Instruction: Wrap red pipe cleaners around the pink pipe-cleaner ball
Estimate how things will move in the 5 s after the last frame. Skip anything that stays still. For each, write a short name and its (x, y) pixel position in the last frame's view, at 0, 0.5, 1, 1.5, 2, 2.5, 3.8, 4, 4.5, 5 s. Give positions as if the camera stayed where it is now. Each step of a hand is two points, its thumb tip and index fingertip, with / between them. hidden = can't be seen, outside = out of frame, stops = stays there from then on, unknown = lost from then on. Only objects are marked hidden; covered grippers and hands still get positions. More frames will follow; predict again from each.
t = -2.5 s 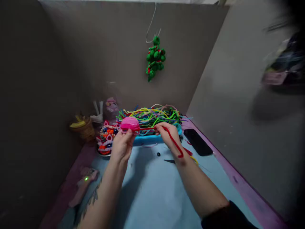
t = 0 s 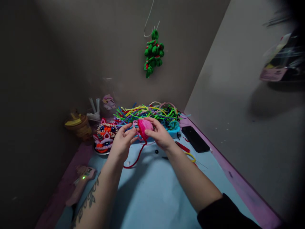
pink pipe-cleaner ball: (145, 127) (140, 125) (135, 123) (139, 122) (137, 123) (131, 123) (136, 124) (137, 124) (119, 118) (122, 118)
red pipe cleaner: (138, 157) (142, 156) (144, 133) (144, 158) (149, 155) (145, 160) (149, 163) (154, 162) (134, 152) (150, 119)
left hand: (138, 130)/(133, 125) (140, 131)/(140, 132) (140, 140)/(139, 136) (140, 133)/(137, 132) (137, 131)/(138, 133) (129, 127)/(129, 129) (133, 127)/(134, 127) (140, 131)/(136, 128) (123, 125)/(118, 125) (125, 125)/(119, 123)
right hand: (145, 132)/(145, 119) (147, 128)/(148, 121) (144, 133)/(143, 131) (146, 132)/(144, 133) (144, 133)/(143, 134) (139, 135)/(141, 134) (146, 132)/(146, 135) (145, 132)/(145, 135) (129, 156)/(133, 158) (148, 131)/(148, 133)

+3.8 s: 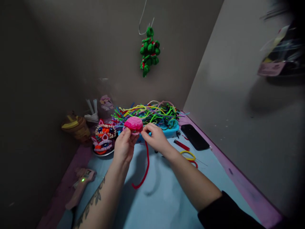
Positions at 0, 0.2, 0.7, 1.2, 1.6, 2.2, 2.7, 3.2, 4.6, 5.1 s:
pink pipe-cleaner ball: (134, 124) (135, 124) (115, 119) (119, 119) (130, 121) (131, 121) (132, 122) (134, 122) stops
red pipe cleaner: (148, 163) (152, 163) (132, 152) (147, 118) (150, 119) (151, 128) (149, 128) (151, 122) (149, 113) (150, 118)
left hand: (131, 127)/(132, 127) (138, 131)/(134, 129) (120, 126)/(115, 126) (122, 126)/(116, 124) (131, 129)/(126, 125) (131, 129)/(126, 126) (134, 131)/(128, 126) (134, 130)/(129, 127) (136, 131)/(132, 131) (137, 131)/(134, 131)
right hand: (144, 132)/(144, 135) (143, 132)/(143, 135) (128, 157)/(132, 159) (146, 131)/(146, 133) (147, 132)/(146, 134) (146, 129)/(144, 131) (147, 130)/(142, 130) (147, 128)/(144, 129) (144, 129)/(145, 128) (143, 130)/(144, 129)

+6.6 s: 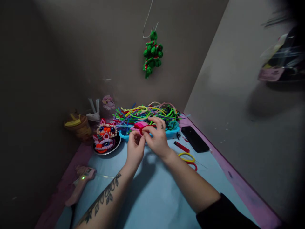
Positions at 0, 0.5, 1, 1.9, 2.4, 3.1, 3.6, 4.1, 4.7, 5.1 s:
pink pipe-cleaner ball: (141, 127) (156, 139) (153, 137) (139, 125) (138, 124) (133, 125) (135, 124) (133, 125) (134, 124) (135, 125)
red pipe cleaner: (142, 130) (159, 125) (172, 121) (121, 156) (146, 162) (151, 151) (158, 146) (156, 133) (156, 125) (160, 123)
left hand: (144, 136)/(141, 135) (151, 140)/(150, 140) (151, 139)/(147, 138) (133, 134)/(134, 135) (134, 131)/(136, 129) (133, 128)/(133, 130) (137, 130)/(137, 130) (137, 131)/(135, 130) (135, 129)/(134, 130) (137, 132)/(137, 130)
right hand: (146, 131)/(144, 131) (169, 119)/(168, 121) (194, 114)/(189, 114) (144, 133)/(142, 134) (146, 133)/(143, 134) (144, 130)/(143, 132) (145, 128)/(144, 132) (139, 135)/(138, 136) (141, 132)/(143, 131) (142, 131)/(144, 132)

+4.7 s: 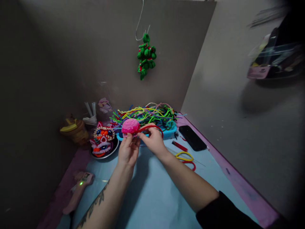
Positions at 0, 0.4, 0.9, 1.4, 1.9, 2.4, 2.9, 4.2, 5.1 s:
pink pipe-cleaner ball: (131, 127) (132, 127) (132, 128) (132, 129) (131, 129) (131, 129) (135, 128) (146, 138) (146, 137)
red pipe cleaner: (152, 126) (156, 124) (145, 129) (143, 128) (139, 146) (140, 152) (137, 142) (143, 141) (143, 141)
left hand: (131, 131)/(131, 132) (134, 134)/(133, 132) (136, 134)/(135, 132) (138, 135)/(138, 135) (136, 134)/(136, 135) (136, 135)/(136, 137) (136, 136)/(131, 136) (141, 142)/(138, 134) (143, 145)/(142, 139)
right hand: (138, 134)/(140, 132) (139, 133)/(141, 134) (140, 131)/(144, 135) (139, 131)/(139, 136) (140, 133)/(139, 133) (141, 134)/(140, 135) (139, 137)/(138, 135) (143, 136)/(145, 138) (142, 135)/(144, 135)

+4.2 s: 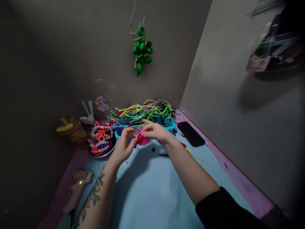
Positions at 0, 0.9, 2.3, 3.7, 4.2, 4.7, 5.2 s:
pink pipe-cleaner ball: (143, 135) (143, 135) (127, 124) (132, 125) (132, 126) (129, 124) (115, 120)
red pipe cleaner: (140, 139) (141, 139) (131, 131) (133, 130) (137, 146) (138, 143) (129, 131)
left hand: (138, 140)/(135, 132) (141, 143)/(140, 137) (128, 132)/(125, 135) (135, 133)/(134, 133) (135, 133)/(134, 133) (128, 130)/(126, 130) (109, 125)/(109, 126)
right hand: (140, 134)/(142, 136) (139, 133)/(142, 133) (136, 133)/(136, 131) (138, 131)/(137, 132) (138, 131)/(138, 133) (139, 130)/(137, 132) (155, 118)/(155, 121)

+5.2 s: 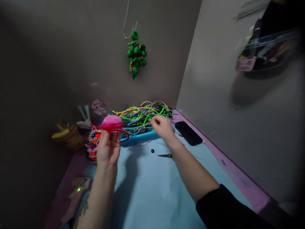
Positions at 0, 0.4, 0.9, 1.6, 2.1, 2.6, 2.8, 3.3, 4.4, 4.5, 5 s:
pink pipe-cleaner ball: (112, 123) (111, 124) (113, 123) (112, 123) (128, 127) (131, 128) (130, 128) (130, 128) (122, 130) (119, 128) (114, 125)
red pipe cleaner: (127, 134) (130, 133) (129, 135) (129, 135) (135, 150) (134, 133) (138, 151) (137, 150) (134, 143) (133, 140) (135, 136)
left hand: (107, 129)/(107, 130) (103, 129)/(105, 129) (106, 130)/(106, 129) (105, 130)/(105, 130) (130, 134)/(129, 134) (133, 134)/(132, 135) (134, 135)/(133, 137) (135, 135)/(134, 137) (119, 132)/(119, 134) (117, 131)/(118, 133) (112, 129)/(112, 130)
right hand: (153, 120)/(153, 123) (178, 134)/(189, 125) (178, 133)/(189, 126) (185, 130)/(186, 126) (135, 133)/(134, 130) (136, 134)/(135, 136) (136, 134)/(135, 137) (137, 134)/(136, 137) (133, 142)/(135, 140) (133, 144)/(134, 143) (140, 141)/(139, 142)

